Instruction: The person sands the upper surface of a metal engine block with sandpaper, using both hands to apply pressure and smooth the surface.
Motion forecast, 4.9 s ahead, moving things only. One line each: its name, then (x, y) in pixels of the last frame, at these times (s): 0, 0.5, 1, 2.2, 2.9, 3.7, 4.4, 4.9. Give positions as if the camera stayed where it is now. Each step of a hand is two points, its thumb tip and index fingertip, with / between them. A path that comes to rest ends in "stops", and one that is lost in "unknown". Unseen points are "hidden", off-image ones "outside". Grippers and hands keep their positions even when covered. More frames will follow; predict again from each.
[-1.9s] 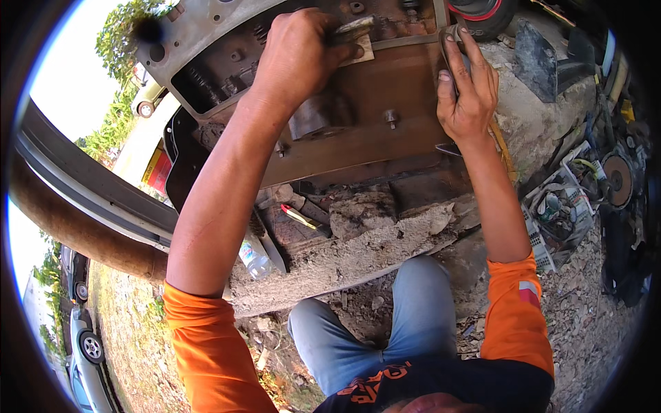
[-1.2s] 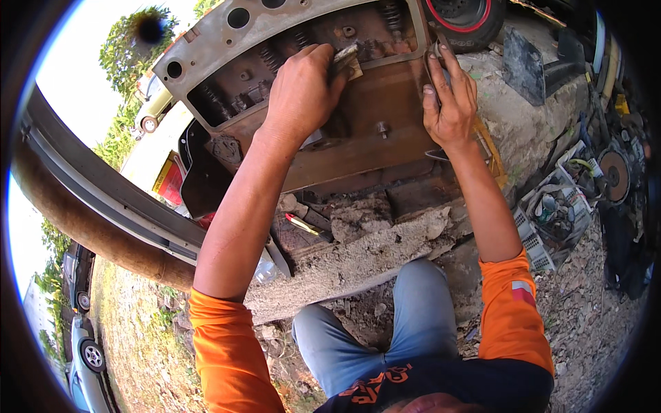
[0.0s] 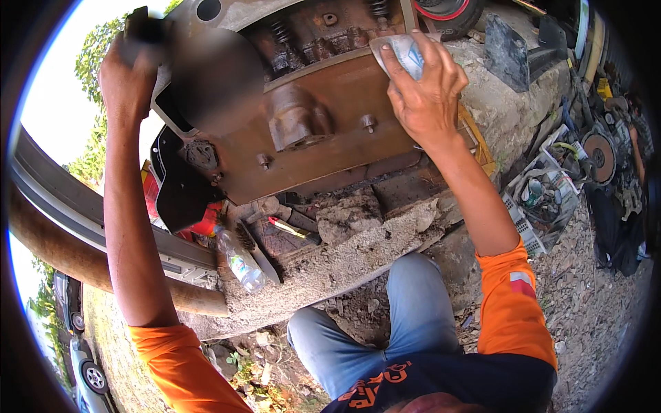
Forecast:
folded tan and black sandpaper: (143, 29) (137, 28) (138, 26) (128, 32) (127, 35) (127, 35) (131, 35) (271, 69)
folded blue-grey sandpaper: (401, 55) (402, 33) (408, 58) (394, 54) (401, 59) (425, 56) (409, 60) (411, 54)
left hand: (157, 31)/(137, 32) (149, 29)/(131, 29) (152, 28)/(135, 27) (148, 27)/(132, 32) (149, 24)/(139, 37) (148, 27)/(138, 38) (151, 28)/(142, 36) (273, 80)/(257, 64)
right hand: (387, 86)/(375, 54) (407, 67)/(396, 32) (420, 74)/(403, 45) (406, 70)/(378, 47) (389, 77)/(379, 48) (391, 76)/(394, 49) (396, 71)/(392, 45) (401, 70)/(394, 41)

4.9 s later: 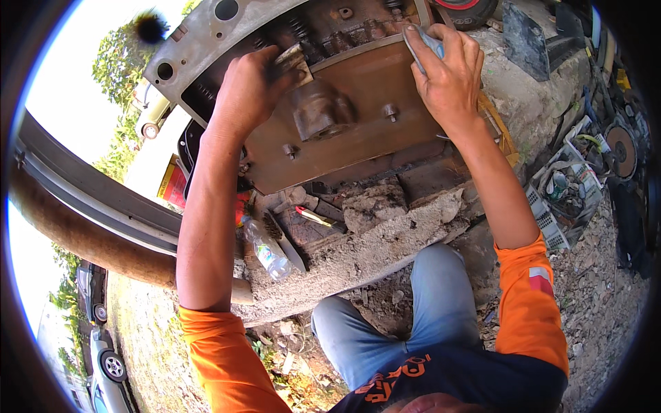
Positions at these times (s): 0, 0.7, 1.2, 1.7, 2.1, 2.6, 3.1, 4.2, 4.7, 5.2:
folded tan and black sandpaper: (292, 64) (329, 45) (329, 25) (369, 23) (177, 21) (144, 52) (141, 52) (139, 51) stops
folded blue-grey sandpaper: (428, 44) (432, 45) (432, 44) (430, 45) (398, 58) (400, 61) (417, 54) (420, 54) (435, 45) (414, 54)
left hand: (295, 75)/(278, 60) (335, 55)/(314, 42) (340, 40)/(317, 27) (373, 36)/(345, 17) (203, 26)/(182, 25) (165, 45)/(149, 46) (162, 43)/(152, 54) stops
right hand: (419, 61)/(409, 32) (423, 59)/(410, 30) (419, 62)/(408, 33) (418, 63)/(410, 34) (397, 73)/(384, 42) (400, 70)/(393, 41) (412, 63)/(410, 34) (409, 65)/(406, 36) (414, 58)/(415, 33) (407, 65)/(403, 37)

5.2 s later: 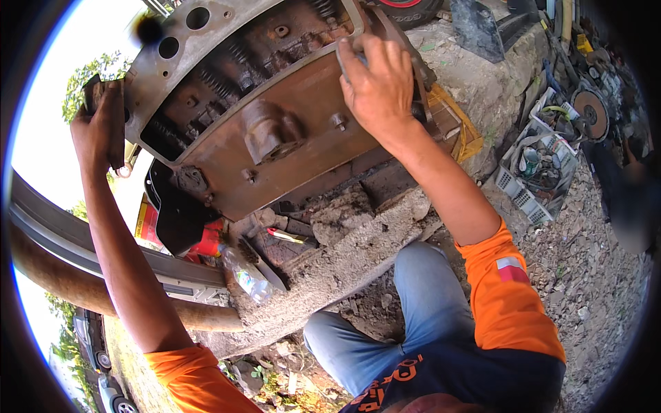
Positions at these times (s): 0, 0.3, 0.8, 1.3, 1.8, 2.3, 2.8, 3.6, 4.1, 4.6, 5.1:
folded blue-grey sandpaper: (354, 59) (355, 61) (367, 50) (369, 50) (357, 59) (362, 60) (375, 46) (372, 39) (373, 34) (368, 51) (363, 61)
right hand: (350, 71)/(341, 45) (349, 69)/(344, 43) (355, 66)/(346, 41) (354, 69)/(344, 43) (358, 63)/(353, 38) (359, 66)/(353, 42) (366, 61)/(360, 32) (361, 58)/(358, 30) (361, 54)/(359, 26) (361, 60)/(360, 33) (361, 73)/(348, 43)

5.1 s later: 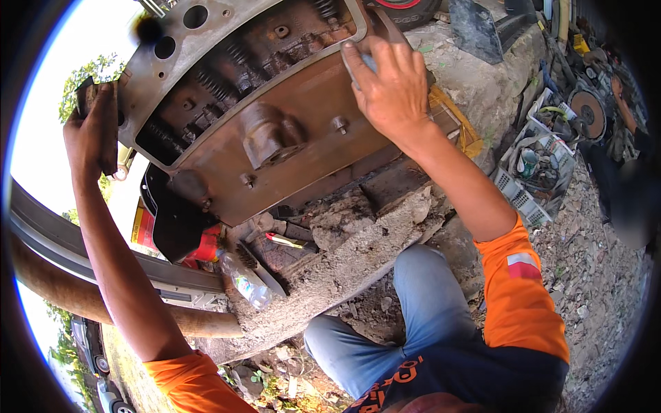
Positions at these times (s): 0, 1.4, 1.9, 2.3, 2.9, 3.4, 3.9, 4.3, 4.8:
folded blue-grey sandpaper: (365, 62) (337, 52) (344, 43) (324, 49) (330, 48) (328, 51) (319, 53) (310, 54) (346, 41)
right hand: (362, 74)/(350, 44) (355, 63)/(327, 49) (354, 58)/(328, 46) (342, 58)/(316, 48) (341, 60)/(316, 51) (341, 61)/(314, 55) (329, 63)/(306, 58) (327, 64)/(304, 58) (358, 55)/(325, 50)

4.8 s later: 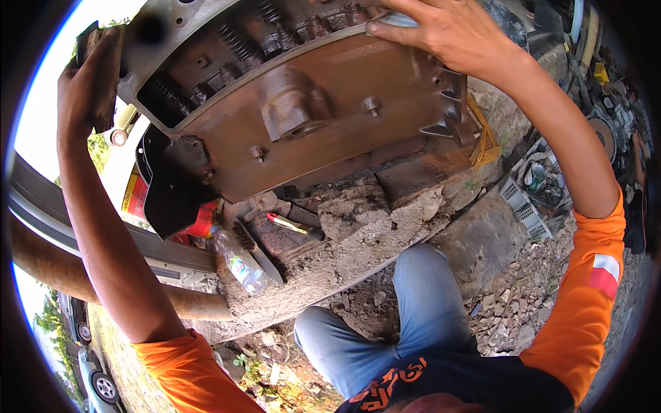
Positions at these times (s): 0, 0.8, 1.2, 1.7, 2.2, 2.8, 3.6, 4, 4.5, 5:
folded tan and black sandpaper: (92, 47) (95, 45) (151, 44) (273, 45) (264, 46) (282, 36) (126, 40) (122, 41) (121, 36) (119, 29)
folded blue-grey sandpaper: (395, 21) (377, 26) (364, 29) (381, 27) (380, 27) (380, 26) (395, 23) (372, 30) (324, 37) (348, 28)
left hand: (111, 39)/(103, 58) (112, 35)/(106, 55) (200, 47)/(183, 42) (290, 59)/(268, 44) (281, 57)/(259, 41) (294, 56)/(268, 33) (152, 17)/(138, 20) (148, 21)/(128, 28) outside/(147, 2) (145, 13)/(127, 31)
right hand: (405, 37)/(370, 25) (389, 41)/(355, 29) (388, 42)/(350, 32) (396, 41)/(360, 31) (393, 43)/(361, 32) (393, 42)/(360, 29) (411, 37)/(379, 26) (375, 45)/(346, 34) (333, 50)/(321, 37) (346, 46)/(324, 35)

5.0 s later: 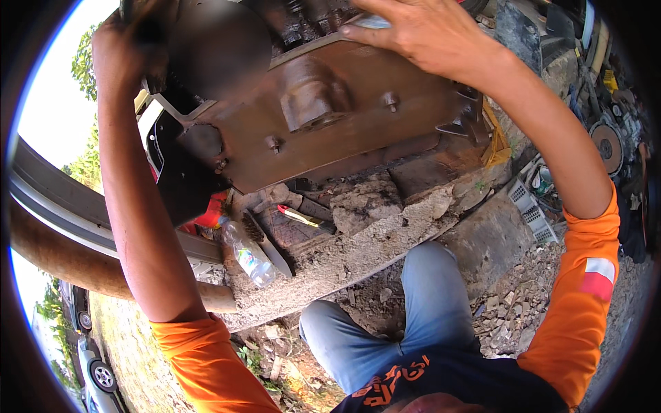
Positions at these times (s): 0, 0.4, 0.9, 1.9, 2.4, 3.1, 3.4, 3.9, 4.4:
folded tan and black sandpaper: (132, 14) (127, 18) (139, 7) (260, 51) (249, 58) (204, 15) (125, 40) (145, 53) (145, 41)
folded blue-grey sandpaper: (370, 23) (337, 26) (386, 20) (399, 22) (404, 24) (388, 23) (388, 25) (337, 35) (361, 28)
left hand: outside/(140, 18) outside/(132, 21) outside/(147, 9) (273, 66)/(251, 54) (262, 71)/(243, 60) (240, 1)/outside (151, 29)/(135, 24) (169, 10)/(157, 8) (168, 7)/(151, 8)
right hand: (368, 40)/(345, 28) (342, 41)/(321, 29) (403, 34)/(369, 23) (415, 38)/(381, 27) (418, 39)/(384, 28) (399, 41)/(368, 30) (398, 40)/(370, 31) (351, 50)/(343, 33) (367, 42)/(346, 30)

